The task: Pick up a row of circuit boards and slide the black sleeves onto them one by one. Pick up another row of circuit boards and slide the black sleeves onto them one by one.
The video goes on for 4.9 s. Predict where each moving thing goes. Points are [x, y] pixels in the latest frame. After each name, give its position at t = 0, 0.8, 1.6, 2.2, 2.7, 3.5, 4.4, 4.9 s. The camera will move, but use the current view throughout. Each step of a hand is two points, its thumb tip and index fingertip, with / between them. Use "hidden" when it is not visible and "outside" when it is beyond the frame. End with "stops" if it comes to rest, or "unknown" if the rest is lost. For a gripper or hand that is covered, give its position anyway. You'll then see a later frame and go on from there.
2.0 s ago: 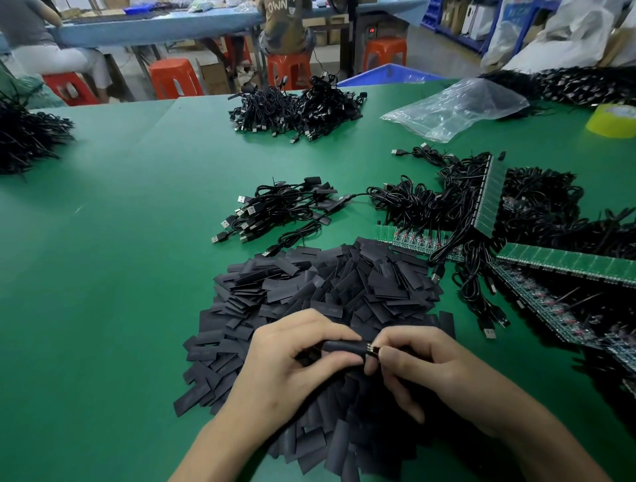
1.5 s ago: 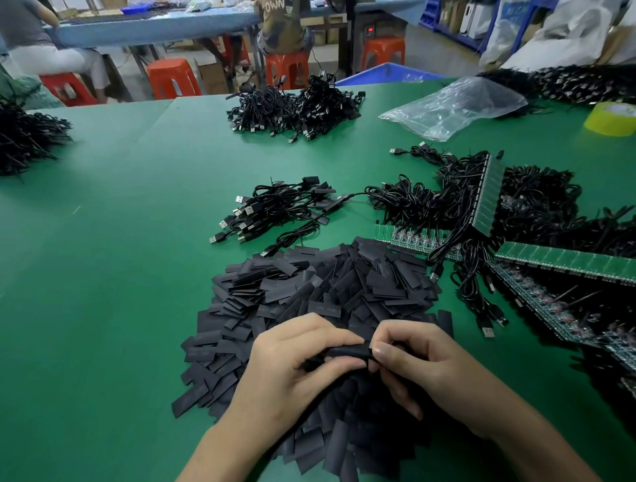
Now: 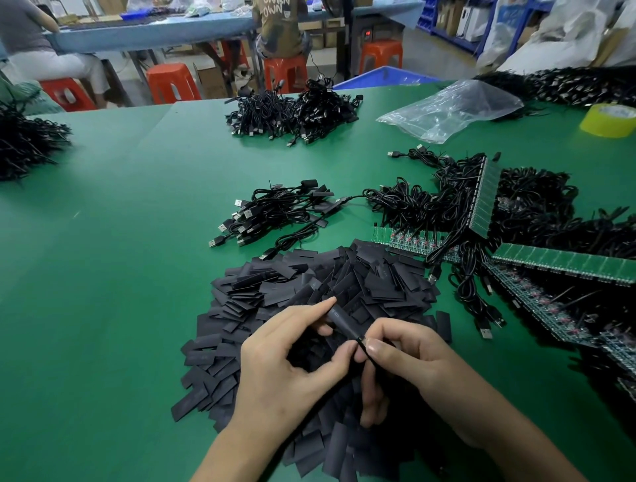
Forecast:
green circuit board strip with black cables: [484, 197] [484, 197] [484, 197] [489, 196] [508, 187] [458, 49] [408, 336] [382, 379]
black USB cable with small circuit board: [361, 344] [327, 249] [280, 198] hidden hidden hidden hidden hidden
black sleeve: [344, 322] [390, 212] hidden hidden hidden hidden hidden hidden
left hand: [349, 339]/[336, 296] [321, 264]/[330, 246] [277, 219]/[273, 186] [474, 207]/[460, 217] [505, 189]/[490, 208] [460, 32]/[446, 88] [327, 365]/[333, 329] [336, 383]/[335, 394]
right hand: [364, 338]/[361, 358] [458, 274]/[418, 262] [441, 282]/[404, 274] [456, 281]/[434, 288] [473, 274]/[455, 288] [583, 260]/[572, 243] [512, 374]/[437, 426] [430, 379]/[412, 378]

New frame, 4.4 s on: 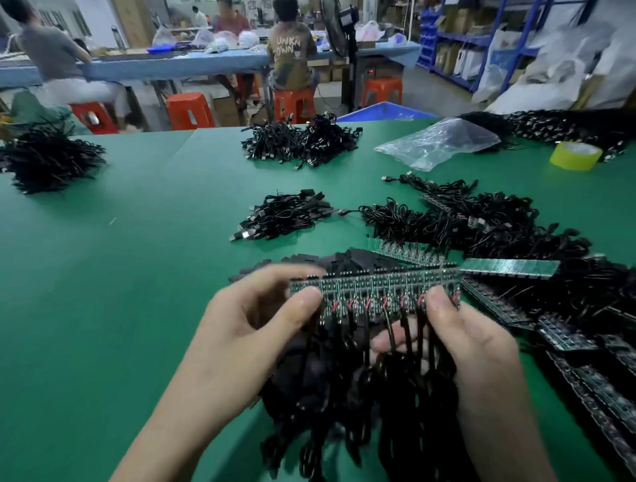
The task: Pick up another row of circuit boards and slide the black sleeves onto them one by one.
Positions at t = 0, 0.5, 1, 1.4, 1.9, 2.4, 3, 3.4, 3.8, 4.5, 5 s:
green circuit board strip with black cables: [376, 293] [365, 348] [351, 337] [347, 341] [350, 336] [354, 344] stops
black USB cable with small circuit board: hidden hidden hidden hidden hidden [326, 270] [347, 207] [345, 237] [335, 252] [353, 230] [356, 228]
black sleeve: hidden hidden hidden hidden hidden hidden hidden hidden [298, 266] [327, 235] [330, 232]
left hand: [322, 297]/[326, 284] [329, 341]/[328, 352] [324, 327]/[324, 325] [322, 327]/[320, 328] [325, 319]/[328, 323] [327, 261]/[332, 263] [305, 260]/[306, 257] [295, 291]/[292, 280] [299, 267]/[305, 266] [327, 236]/[343, 229] [332, 232]/[346, 223]
right hand: [429, 303]/[390, 344] [399, 341]/[389, 349] [318, 328]/[328, 330] [321, 329]/[329, 332] [326, 320]/[327, 322] [336, 331]/[323, 314] [353, 212]/[356, 244] [351, 232]/[349, 260] [339, 244]/[341, 271] [362, 222]/[364, 254] [365, 221]/[368, 252]

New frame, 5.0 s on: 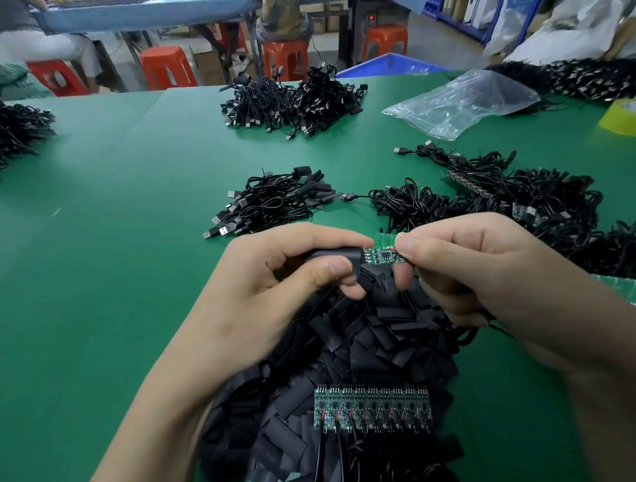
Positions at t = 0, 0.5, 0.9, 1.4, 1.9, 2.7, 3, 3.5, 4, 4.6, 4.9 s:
black USB cable with small circuit board: [384, 255] [381, 258] [375, 258] [371, 252] [378, 264] [382, 253] [388, 236] [374, 243] [408, 224] [277, 180] [269, 199]
black sleeve: [339, 257] [343, 261] [348, 258] [337, 249] [350, 263] [351, 247] [358, 219] [353, 217] [396, 161] [275, 137] [262, 167]
left hand: [342, 259]/[365, 242] [350, 268]/[371, 238] [362, 265]/[365, 245] [353, 253]/[358, 235] [363, 270]/[367, 251] [361, 257]/[348, 221] unknown
right hand: [400, 245]/[404, 297] [393, 249]/[388, 297] [380, 245]/[367, 294] [371, 257]/[390, 289] [366, 272]/[384, 302] [385, 258]/[387, 288] [389, 246]/[381, 273] [380, 244]/[376, 275] [407, 211]/[394, 223] [404, 225]/[397, 230] [358, 328]/[364, 332]

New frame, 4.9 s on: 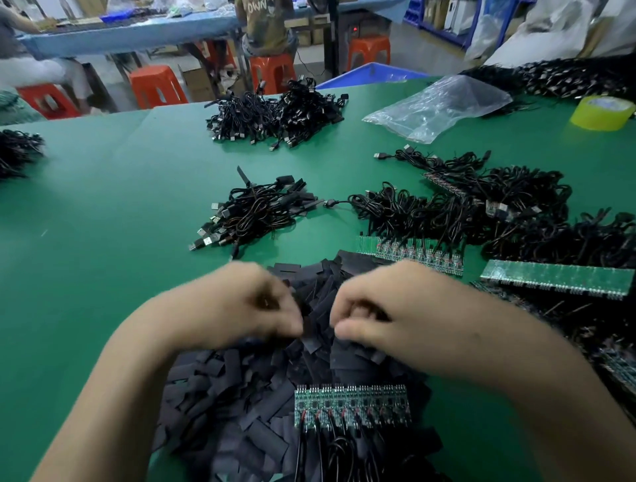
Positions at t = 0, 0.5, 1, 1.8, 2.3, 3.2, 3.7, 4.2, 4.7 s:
green circuit board strip with black cables: [352, 405] [351, 403] [355, 403] [370, 414] [358, 405] stops
black USB cable with small circuit board: hidden hidden hidden [271, 386] [323, 221] [337, 264] [329, 248] [330, 249] [337, 256]
black sleeve: hidden hidden hidden hidden hidden hidden [315, 269] [311, 272] [300, 254]
left hand: [303, 330]/[296, 328] [318, 393]/[311, 386] [308, 413]/[275, 403] [278, 403]/[274, 390] [303, 283]/[306, 261] [315, 350]/[319, 334] [306, 277]/[310, 265] [321, 283]/[318, 257] [300, 264]/[296, 243]
right hand: [330, 327]/[337, 331] [306, 422]/[329, 394] [306, 416]/[348, 389] [326, 438]/[324, 402] [333, 243]/[318, 290] [349, 263]/[355, 295] [320, 260]/[338, 287] [324, 259]/[326, 278] [341, 242]/[365, 287]

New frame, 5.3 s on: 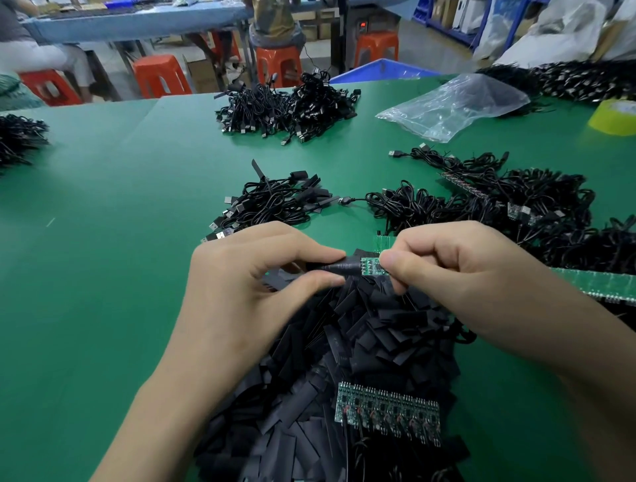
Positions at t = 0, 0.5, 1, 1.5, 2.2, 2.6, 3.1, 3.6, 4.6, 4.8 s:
black USB cable with small circuit board: [375, 266] [371, 275] [371, 270] [371, 277] [364, 284] [369, 287] [367, 266] [364, 263] [359, 259] [370, 246]
black sleeve: [339, 266] [336, 276] [339, 272] [339, 275] [334, 281] [344, 288] [334, 267] [336, 266] [333, 261] [339, 236]
left hand: [342, 272]/[338, 255] [342, 293]/[343, 267] [347, 286]/[348, 261] [344, 285]/[347, 264] [341, 293]/[343, 269] [355, 301]/[356, 273] [344, 273]/[342, 254] [342, 272]/[340, 253] [349, 271]/[342, 245] unknown
right hand: [382, 256]/[406, 300] [375, 265]/[400, 307] [374, 263]/[394, 306] [375, 274]/[404, 315] [367, 276]/[398, 313] [368, 278]/[383, 319] [378, 258]/[379, 287] [371, 262]/[380, 293] [364, 260]/[363, 289] [369, 244]/[365, 269]

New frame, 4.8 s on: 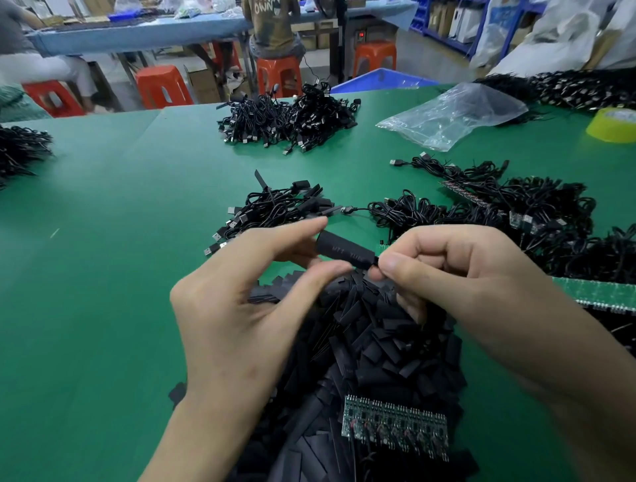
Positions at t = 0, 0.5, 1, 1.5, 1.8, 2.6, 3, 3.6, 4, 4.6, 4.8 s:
green circuit board strip with black cables: [396, 427] [396, 427] [396, 427] [396, 427] [396, 427] [395, 427] [416, 408] [419, 406] [406, 416] stops
black USB cable with small circuit board: [378, 261] [372, 265] [362, 271] [384, 258] [325, 254] [279, 260] stops
black sleeve: [346, 250] [345, 246] [336, 236] [372, 197] [337, 201] hidden hidden hidden hidden hidden hidden
black USB cable with small circuit board: hidden hidden hidden hidden hidden hidden hidden [375, 398] [378, 347] [410, 213] [401, 235]
right hand: [376, 259]/[373, 283] [374, 262]/[370, 292] [360, 268]/[354, 290] [383, 242]/[374, 257] [434, 194]/[401, 233] [370, 360]/[386, 356] [374, 423]/[408, 410] [382, 423]/[419, 417] [357, 401]/[346, 363] [426, 232]/[413, 286] [405, 249]/[373, 280]

